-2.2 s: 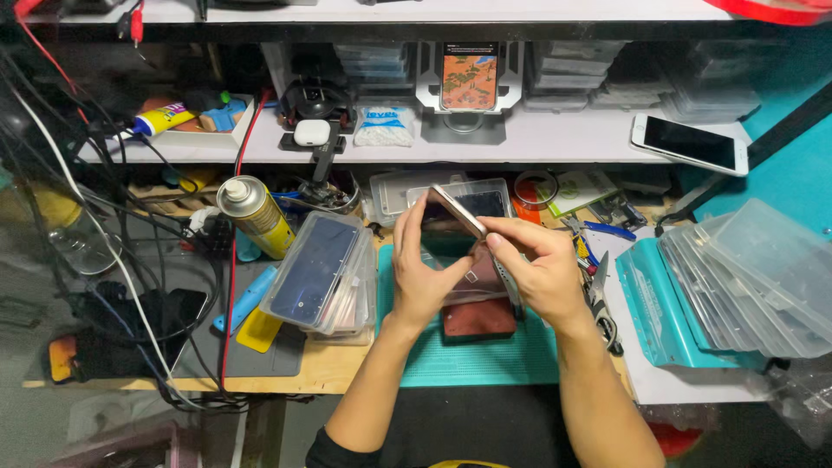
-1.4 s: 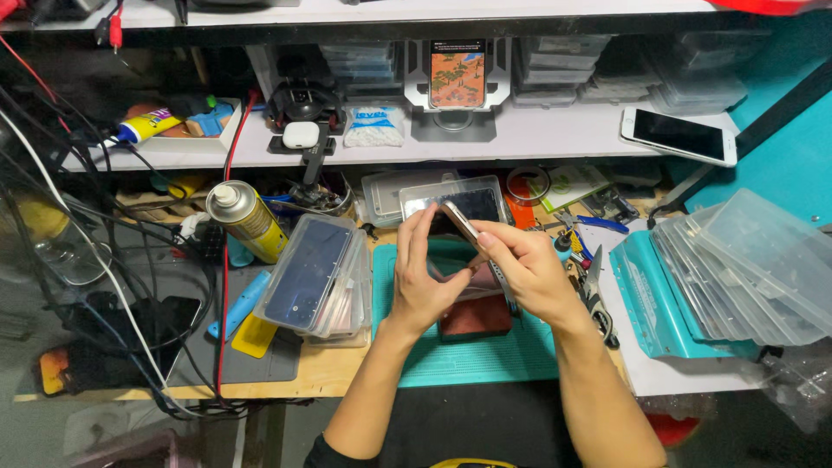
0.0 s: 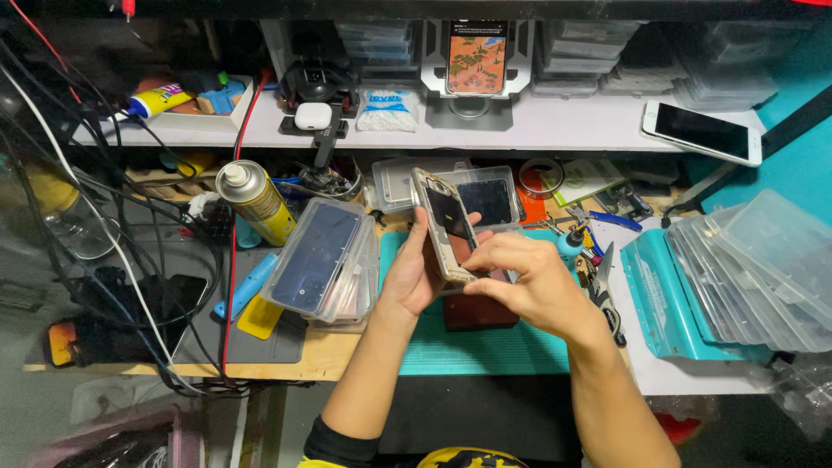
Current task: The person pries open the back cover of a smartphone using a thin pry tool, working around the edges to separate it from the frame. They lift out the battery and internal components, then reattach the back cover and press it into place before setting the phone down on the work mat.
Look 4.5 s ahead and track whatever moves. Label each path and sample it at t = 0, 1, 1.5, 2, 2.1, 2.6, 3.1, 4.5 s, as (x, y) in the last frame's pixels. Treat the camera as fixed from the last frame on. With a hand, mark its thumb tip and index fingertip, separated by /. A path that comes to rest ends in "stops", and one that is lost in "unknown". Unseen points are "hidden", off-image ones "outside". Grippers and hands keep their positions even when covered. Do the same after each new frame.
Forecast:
gold smartphone: (446, 226) (465, 222) (476, 237) (481, 243) (481, 243) (478, 239) (485, 225) (467, 233)
thin metal pry tool: hidden (545, 297) (545, 297) (545, 297) (545, 297) (545, 297) (545, 297) (530, 286)
left hand: (414, 208)/(463, 205) (478, 252)/(436, 189) (473, 263)/(461, 200) (474, 272)/(471, 208) (473, 272)/(469, 209) (477, 265)/(461, 207) (433, 220)/(411, 186) (456, 218)/(493, 219)
right hand: (467, 291)/(470, 267) (507, 226)/(500, 203) (514, 239)/(505, 219) (516, 238)/(508, 223) (517, 239)/(513, 221) (514, 231)/(502, 216) (539, 201)/(527, 188) (538, 300)/(546, 293)

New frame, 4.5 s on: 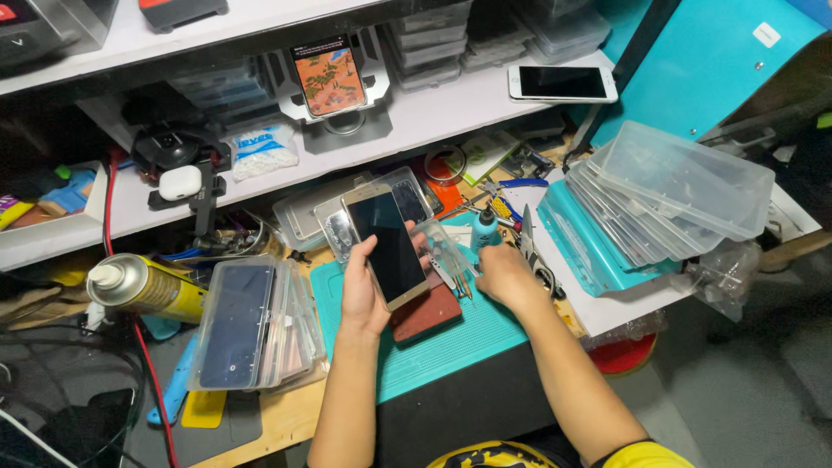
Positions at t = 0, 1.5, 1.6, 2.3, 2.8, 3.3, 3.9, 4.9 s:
gold smartphone: (386, 246) (385, 273) (387, 277) (388, 302) (387, 309) (380, 308) stops
thin metal pry tool: (471, 269) (462, 212) (461, 219) (465, 229) (463, 256) (463, 263) (467, 254) (464, 222)
left hand: (370, 235)/(408, 223) (345, 251)/(402, 238) (352, 256)/(406, 243) (365, 285)/(411, 254) (360, 299)/(412, 260) (370, 300)/(410, 264) (386, 295)/(409, 258) (366, 311)/(408, 281)
right hand: (481, 281)/(487, 271) (419, 224)/(417, 213) (416, 232)/(413, 221) (419, 248)/(414, 237) (411, 255)/(402, 247) (414, 253)/(399, 247) (415, 252)/(407, 248) (413, 254)/(410, 247)

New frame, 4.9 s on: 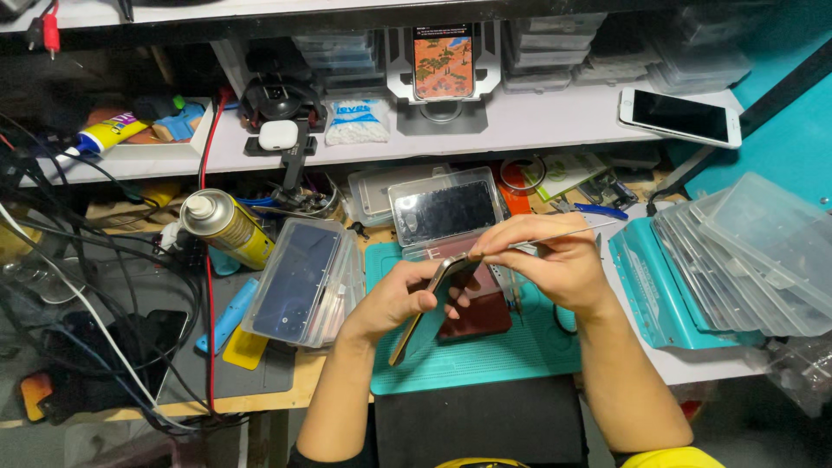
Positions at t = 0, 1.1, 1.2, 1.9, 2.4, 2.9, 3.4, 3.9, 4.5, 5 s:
gold smartphone: (435, 306) (441, 288) (440, 283) (439, 272) (440, 272) (440, 276) (438, 277) (445, 278) (443, 279) (436, 283)
thin metal pry tool: (551, 238) (559, 246) (556, 243) (535, 256) (539, 247) (545, 226) (540, 255) (546, 232) (549, 239) (545, 233)
left hand: (430, 301)/(469, 281) (398, 239)/(475, 250) (398, 233)/(474, 246) (420, 230)/(470, 258) (427, 240)/(465, 258) (427, 249)/(467, 264) (422, 250)/(467, 258) (421, 264)/(460, 266) (416, 267)/(465, 251) (432, 264)/(464, 255)
right hand: (489, 257)/(488, 249) (507, 244)/(519, 243) (505, 240)/(516, 237) (492, 231)/(497, 229) (490, 229)/(498, 226) (497, 234)/(513, 228) (496, 243)/(507, 240) (495, 245)/(513, 237) (499, 249)/(516, 243) (496, 237)/(508, 233)

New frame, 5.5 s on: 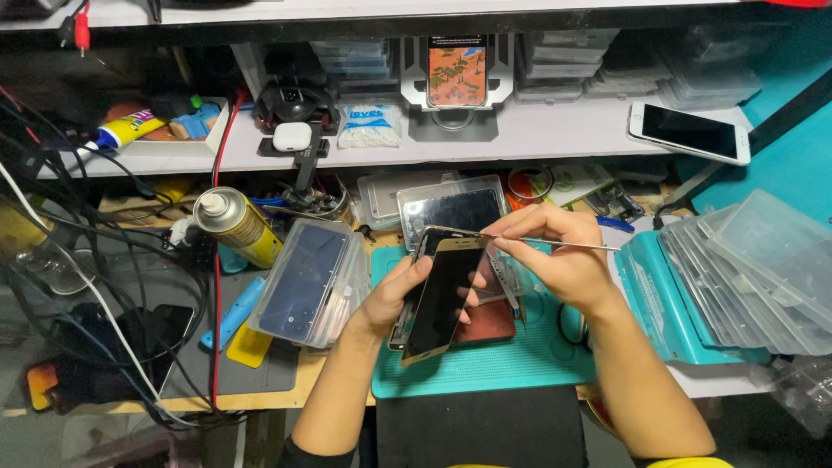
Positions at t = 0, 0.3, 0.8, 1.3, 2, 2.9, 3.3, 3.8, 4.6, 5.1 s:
gold smartphone: (439, 294) (443, 297) (443, 294) (421, 244) (425, 241) (399, 237) (401, 235) (426, 253) (432, 237) (479, 222)
thin metal pry tool: (551, 243) (544, 255) (563, 246) hidden hidden (533, 243) (532, 243) (535, 241) (487, 254) (481, 261)
left hand: (425, 257)/(471, 259) (439, 267)/(478, 263) (445, 263)/(475, 257) (423, 213)/(432, 214) (454, 239)/(443, 235) (407, 217)/(407, 210) (412, 217)/(407, 194) (439, 240)/(436, 208) (447, 223)/(420, 198) (438, 239)/(439, 195)
right hand: (500, 244)/(508, 238) (488, 249)/(496, 245) (509, 225)/(500, 219) (443, 275)/(447, 252) (459, 259)/(462, 248) (491, 243)/(483, 243) (493, 240)/(481, 242) (500, 243)/(487, 241) (457, 282)/(446, 244) (539, 230)/(475, 226)

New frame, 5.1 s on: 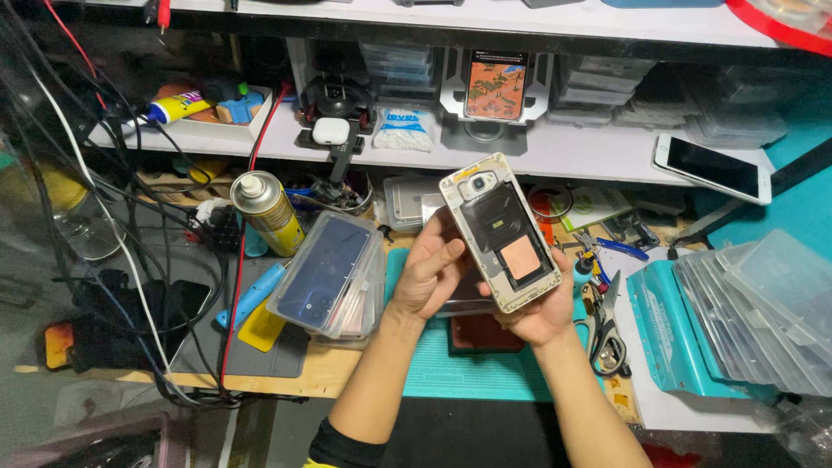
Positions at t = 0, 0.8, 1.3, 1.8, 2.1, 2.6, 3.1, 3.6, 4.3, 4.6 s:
gold smartphone: (501, 233) (475, 251) (472, 253) (470, 267) (472, 270) (467, 276) (471, 275) (476, 273) (475, 272) (469, 258)
thin metal pry tool: (500, 270) (490, 281) (480, 284) (491, 272) (509, 257) (538, 222) (541, 207) (545, 210) (558, 203) (559, 206)
left hand: (461, 243)/(465, 202) (442, 242)/(463, 225) (442, 235)/(465, 233) (445, 241)/(475, 240) (448, 241)/(484, 249) (441, 246)/(491, 257) (443, 243)/(493, 255) (450, 243)/(499, 252) (441, 243)/(498, 251) (430, 227)/(494, 236)
right hand: (558, 246)/(496, 236) (480, 266)/(485, 231) (482, 263)/(481, 234) (486, 247)/(484, 233) (499, 236)/(497, 234) (516, 215)/(508, 226) (518, 208)/(509, 220) (525, 211)/(514, 222) (527, 200)/(519, 205) (520, 208)/(518, 197)

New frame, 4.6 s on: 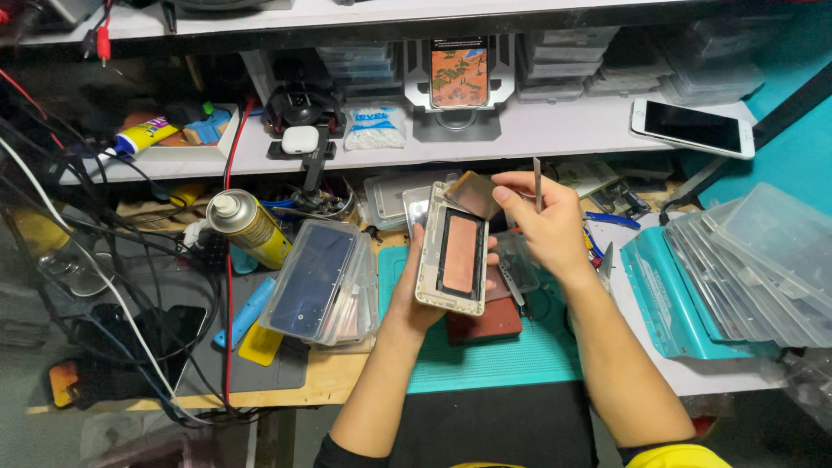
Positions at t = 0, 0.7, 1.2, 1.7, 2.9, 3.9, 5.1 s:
gold smartphone: (455, 250) (429, 221) (428, 231) (440, 240) (415, 233) (465, 224) (461, 267)
thin metal pry tool: (538, 186) (494, 248) (496, 257) (496, 250) (451, 301) (529, 205) (513, 217)
left hand: (412, 223)/(478, 224) (400, 209)/(439, 207) (404, 210)/(435, 216) (405, 213)/(429, 217) (382, 224)/(435, 193) (478, 252)/(436, 186) (478, 249)/(477, 229)
right hand: (499, 193)/(497, 183) (474, 254)/(464, 237) (481, 244)/(472, 228) (477, 256)/(466, 234) (467, 293)/(443, 273) (507, 209)/(489, 212) (478, 232)/(471, 198)

